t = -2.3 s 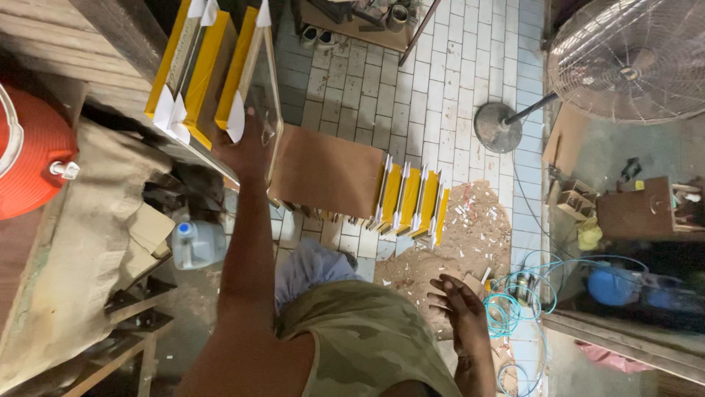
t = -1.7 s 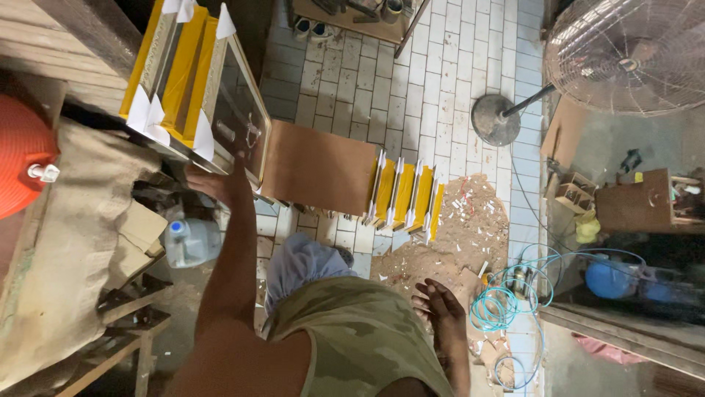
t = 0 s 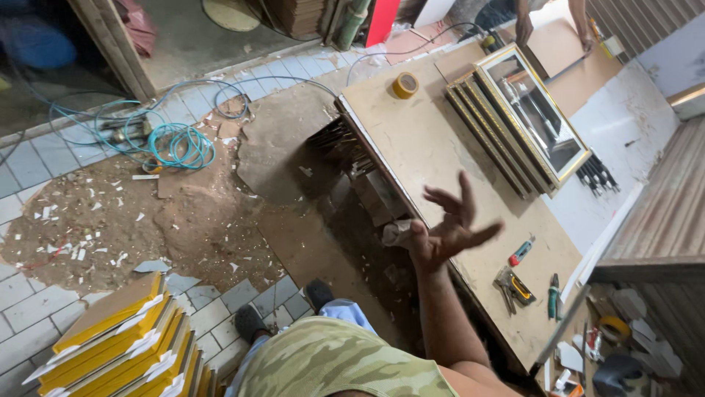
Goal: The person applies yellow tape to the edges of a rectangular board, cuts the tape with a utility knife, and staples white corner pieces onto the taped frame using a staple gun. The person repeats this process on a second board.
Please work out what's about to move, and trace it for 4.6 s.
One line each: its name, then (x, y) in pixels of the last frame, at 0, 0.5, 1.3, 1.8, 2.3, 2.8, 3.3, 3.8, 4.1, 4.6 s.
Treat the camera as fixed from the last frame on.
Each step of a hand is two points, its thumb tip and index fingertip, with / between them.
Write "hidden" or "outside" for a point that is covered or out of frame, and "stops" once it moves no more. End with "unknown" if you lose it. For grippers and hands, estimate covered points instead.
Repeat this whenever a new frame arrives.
yellow tape roll: (405, 85) (405, 85) (405, 85) (405, 85) (406, 80) (406, 105) (408, 152) (419, 230) (430, 256) (453, 250)
gold sword display frame with brown backing board: (531, 112) (531, 112) (531, 112) (531, 112) (531, 112) (515, 114) (515, 112) (445, 155) (427, 177) (428, 179)
right hand: (413, 217)/(488, 215) (427, 210)/(447, 186) (453, 231)/(473, 213) (456, 230)/(474, 212) (541, 142)/(547, 143) (560, 118)/(577, 125) (551, 124)/(570, 134) (462, 200)/(467, 179) (428, 235)/(436, 210) (470, 242)/(479, 227)

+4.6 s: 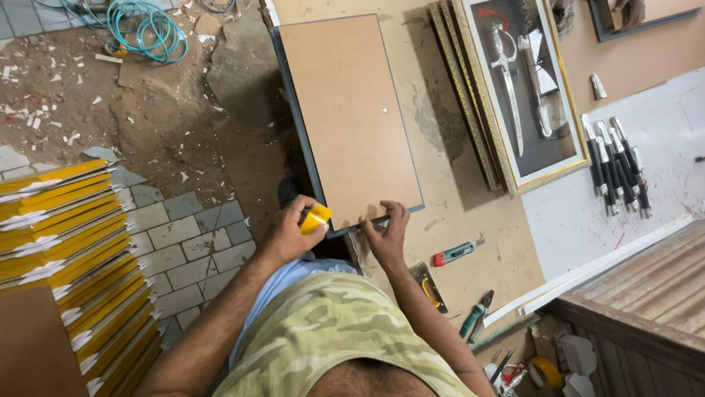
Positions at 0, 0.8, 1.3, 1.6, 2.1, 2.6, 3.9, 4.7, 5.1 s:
yellow tape roll: (314, 218) (309, 241) (311, 237) (312, 237) (314, 234) (313, 235) (314, 231) (305, 231) (311, 195)
teal and red utility knife: (455, 253) (455, 253) (455, 253) (455, 253) (455, 253) (455, 253) (340, 234) (359, 231) (396, 166)
left hand: (324, 224)/(315, 205) (329, 243)/(323, 234) (326, 233)/(321, 227) (328, 229)/(321, 228) (329, 224)/(321, 226) (329, 223)/(323, 221) (326, 220)/(324, 219) (314, 218)/(311, 215) (333, 206)/(318, 190)
right hand: (363, 217)/(383, 202) (415, 212)/(416, 212) (421, 197)/(421, 198) (420, 197)/(420, 198) (418, 196)/(420, 198) (348, 238)/(355, 209) (337, 246)/(347, 236) (357, 242)/(364, 238) (361, 204)/(355, 186)

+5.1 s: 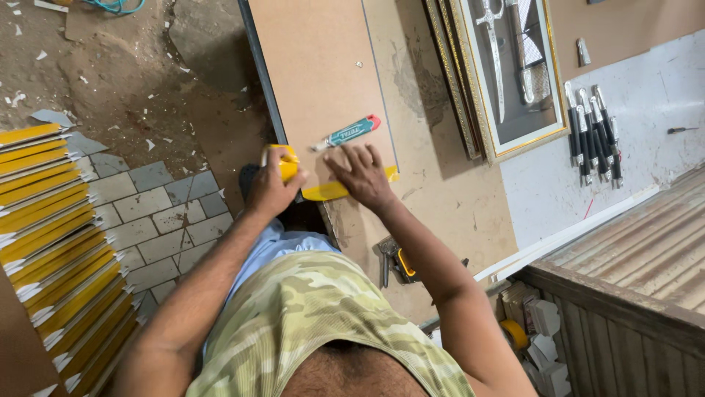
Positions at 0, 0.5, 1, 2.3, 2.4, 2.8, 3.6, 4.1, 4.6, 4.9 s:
yellow tape roll: (282, 163) (298, 165) (299, 168) (351, 145) (341, 131) (304, 80) outside outside outside outside
left hand: (306, 175)/(290, 157) (315, 195)/(316, 175) (308, 196)/(316, 179) (351, 156)/(365, 141) (339, 143)/(357, 131) (297, 98)/(335, 83) outside outside outside outside
right hand: (335, 172)/(329, 153) (379, 173)/(365, 158) (334, 189)/(329, 173) (364, 165)/(389, 151) (346, 139)/(363, 132) (317, 114)/(319, 113) (341, 218)/(340, 220) (343, 214)/(342, 217) (341, 213)/(341, 217) (341, 216)/(345, 225)

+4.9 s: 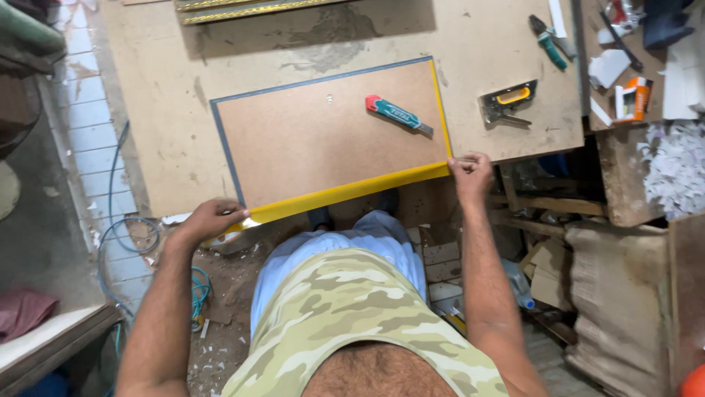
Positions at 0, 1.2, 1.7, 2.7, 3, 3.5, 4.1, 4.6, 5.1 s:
yellow tape roll: (224, 233) (228, 230) (233, 228) (236, 227) (235, 229) (226, 239) (221, 201) (232, 190) (241, 191)
teal and red utility knife: (397, 115) (397, 115) (363, 125) (271, 243) (273, 238) (291, 176) (312, 132) stops
left hand: (247, 214)/(245, 217) (248, 213)/(248, 212) (255, 213)/(248, 212) (249, 211)/(248, 211) (248, 212)/(247, 211) (236, 222)/(235, 221) (254, 211)/(226, 196) (272, 212)/(252, 190) (266, 208)/(260, 190)
right hand: (452, 161)/(462, 159) (432, 174)/(465, 144) (347, 136)/(364, 122) (258, 237)/(270, 234) (258, 234)/(269, 230) (280, 191)/(288, 177) (277, 215)/(262, 199) (314, 203)/(302, 190) (461, 162)/(448, 150)

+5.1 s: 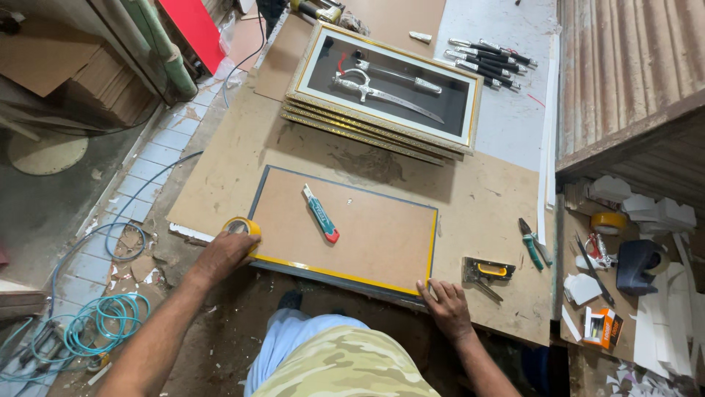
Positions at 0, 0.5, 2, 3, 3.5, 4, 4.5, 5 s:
yellow tape roll: (241, 232) (242, 231) (205, 272) (233, 281) (242, 285) (238, 283) (240, 280) (235, 276)
teal and red utility knife: (321, 215) (321, 215) (321, 215) (321, 215) (321, 215) (321, 215) (321, 215) (304, 204)
left hand: (251, 256)/(256, 238) (242, 247)/(257, 237) (216, 269)/(210, 259) (251, 266)/(242, 264) (249, 259)/(251, 268) (245, 257)/(247, 264) stops
right hand: (427, 297)/(419, 280) (424, 298)/(421, 282) (224, 253)/(233, 249) (278, 182)/(283, 183) (265, 170)/(270, 168) (266, 169)/(272, 170) (260, 176)/(262, 145) (274, 223)/(288, 182)

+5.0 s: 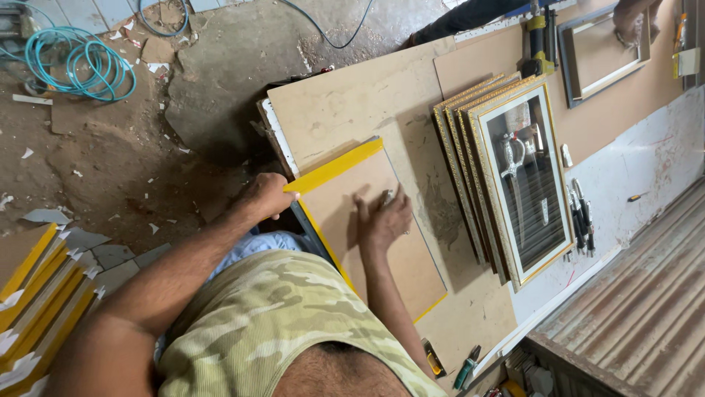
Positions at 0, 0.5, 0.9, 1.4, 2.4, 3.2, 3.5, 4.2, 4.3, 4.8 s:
yellow tape roll: (273, 201) (269, 210) (269, 209) (262, 189) (278, 184) (283, 188) (285, 189) (388, 233) (400, 244) (396, 212)
teal and red utility knife: (383, 206) (316, 220) (309, 219) (349, 230) (371, 248) stops
left hand: (298, 195)/(287, 196) (293, 197)/(287, 197) (292, 196)/(289, 195) (272, 188)/(269, 184) (306, 199)/(294, 183) (303, 196)/(287, 179) (303, 197)/(288, 182) (391, 244)/(392, 232) (405, 259)/(407, 244) (401, 232)/(398, 215)
right hand: (351, 200)/(398, 185) (312, 222)/(319, 214) (304, 224)/(313, 222) (336, 228)/(349, 226) (340, 189)/(327, 177) (301, 213)/(308, 188) (388, 146)/(394, 144) (397, 251)/(403, 245) (409, 257)/(411, 254) (452, 312)/(450, 314)

